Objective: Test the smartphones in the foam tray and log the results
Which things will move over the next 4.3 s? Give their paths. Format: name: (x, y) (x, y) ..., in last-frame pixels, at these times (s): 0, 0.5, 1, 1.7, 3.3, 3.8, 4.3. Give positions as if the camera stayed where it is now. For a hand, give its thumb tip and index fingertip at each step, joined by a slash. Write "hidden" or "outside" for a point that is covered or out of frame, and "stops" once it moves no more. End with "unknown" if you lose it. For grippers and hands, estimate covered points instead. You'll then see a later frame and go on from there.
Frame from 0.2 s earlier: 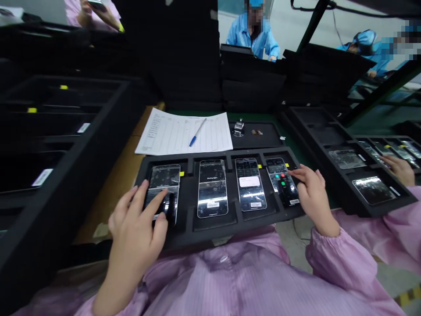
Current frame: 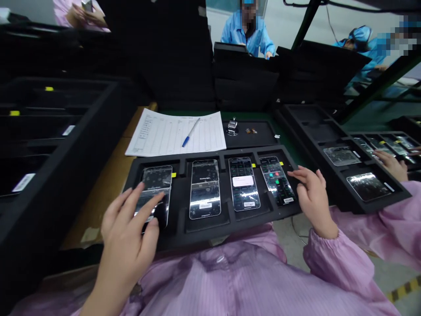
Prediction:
black foam tray holding four smartphones: (225, 190) (225, 190) (225, 190) (225, 190) hidden (211, 182) (127, 194)
left hand: (156, 215)/(168, 194) (249, 200)/(253, 185) (210, 193)/(214, 176) (147, 210)/(151, 191) unknown
right hand: (298, 185)/(290, 177) (299, 191)/(289, 181) (305, 192)/(304, 176) (230, 119)/(232, 116) unknown

